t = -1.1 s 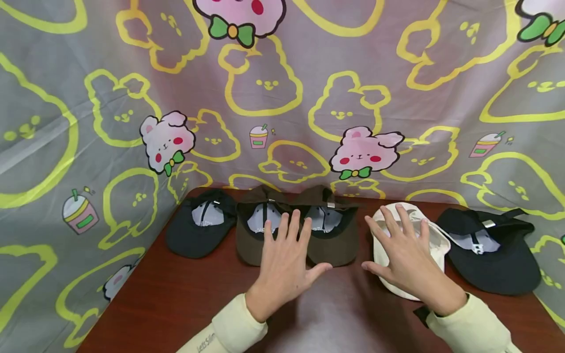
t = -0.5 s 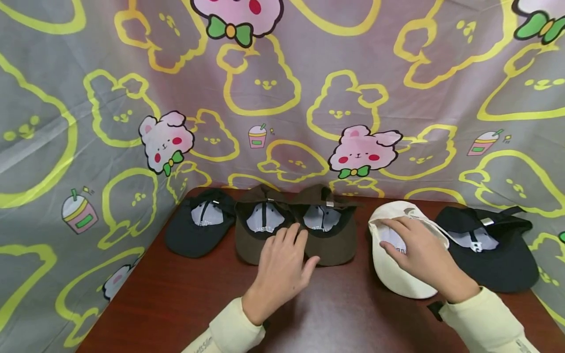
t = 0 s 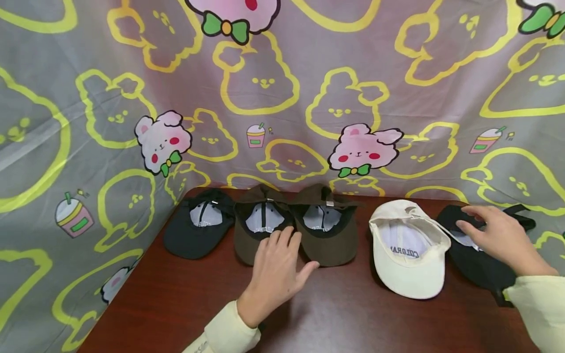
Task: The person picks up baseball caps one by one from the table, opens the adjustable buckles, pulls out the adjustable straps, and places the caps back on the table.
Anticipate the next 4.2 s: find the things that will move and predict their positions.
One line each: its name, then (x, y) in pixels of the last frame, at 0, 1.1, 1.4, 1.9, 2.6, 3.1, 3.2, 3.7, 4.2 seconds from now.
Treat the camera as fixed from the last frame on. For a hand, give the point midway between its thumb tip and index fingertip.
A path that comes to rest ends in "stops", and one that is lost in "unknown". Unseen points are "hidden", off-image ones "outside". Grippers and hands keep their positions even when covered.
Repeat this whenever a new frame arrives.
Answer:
black baseball cap with white R logo: (481, 250) (483, 246) (483, 245) (483, 245) (500, 238) (509, 199) (501, 197) (419, 221) (369, 244)
left hand: (309, 250) (314, 261) (313, 263) (312, 267) (314, 268) (320, 260) (322, 257) (338, 223) (354, 201)
right hand: (463, 219) (517, 227) (520, 223) (520, 220) (544, 192) (558, 147) (548, 144) (442, 164) (370, 194)

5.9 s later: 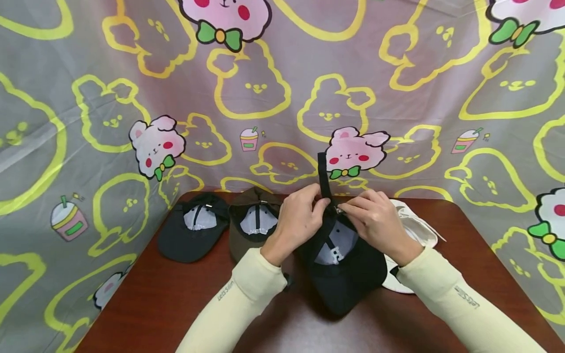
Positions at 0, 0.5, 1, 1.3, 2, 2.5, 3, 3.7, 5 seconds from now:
black baseball cap with white R logo: (340, 258) (327, 251) (328, 254) (331, 251) (326, 255) (327, 250) (326, 256) (331, 251) (323, 263)
right hand: (342, 211) (331, 205) (330, 201) (332, 199) (330, 200) (331, 200) (328, 200) (331, 199) (328, 205)

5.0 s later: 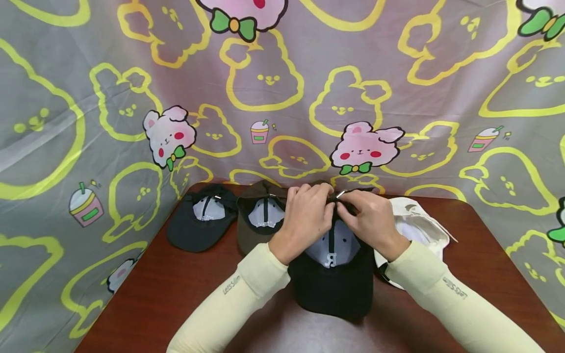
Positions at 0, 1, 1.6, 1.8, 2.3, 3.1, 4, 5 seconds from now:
black baseball cap with white R logo: (333, 260) (330, 265) (331, 267) (331, 270) (328, 272) (330, 276) (329, 279) (331, 284)
left hand: (332, 199) (331, 203) (334, 204) (333, 205) (332, 204) (328, 211) (332, 213) (337, 213)
right hand: (339, 202) (339, 204) (339, 208) (340, 209) (336, 210) (339, 211) (338, 214) (343, 214)

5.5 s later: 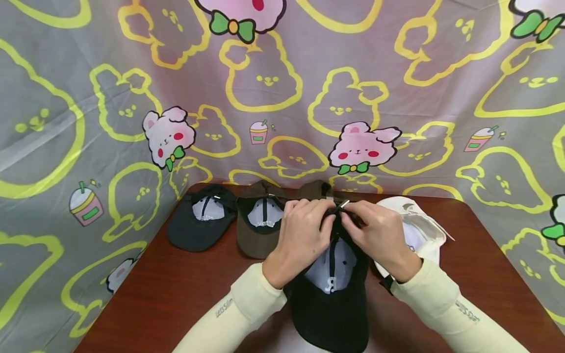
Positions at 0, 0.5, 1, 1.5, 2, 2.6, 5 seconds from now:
left hand: (335, 210) (339, 210) (336, 208) (338, 212) (335, 213) (338, 216) (280, 233)
right hand: (343, 212) (342, 215) (346, 215) (349, 215) (341, 223) (342, 225) unknown

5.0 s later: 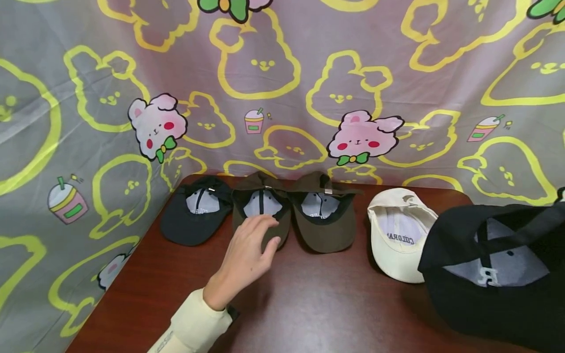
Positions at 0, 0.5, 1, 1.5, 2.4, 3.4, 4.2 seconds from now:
white baseball cap with lettering: (403, 234) (403, 234) (403, 234) (403, 234) (403, 234) (402, 219) (415, 197)
left hand: (278, 231) (280, 232) (276, 235) (287, 241) (287, 246) (282, 248) (280, 236)

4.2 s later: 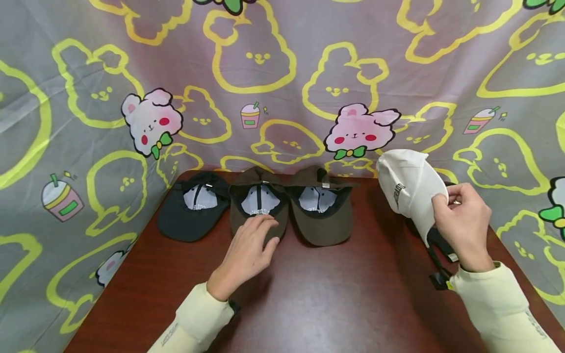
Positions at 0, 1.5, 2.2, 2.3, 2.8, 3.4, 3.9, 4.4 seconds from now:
white baseball cap with lettering: (412, 191) (325, 189) (336, 183) (336, 184) (332, 189) (331, 193) (329, 202) (328, 203)
left hand: (278, 232) (304, 191) (302, 182) (306, 172) (333, 143) (331, 143) (323, 139) (332, 142)
right hand: (445, 197) (355, 164) (354, 147) (352, 148) (343, 138) (338, 147) (333, 155) (332, 155)

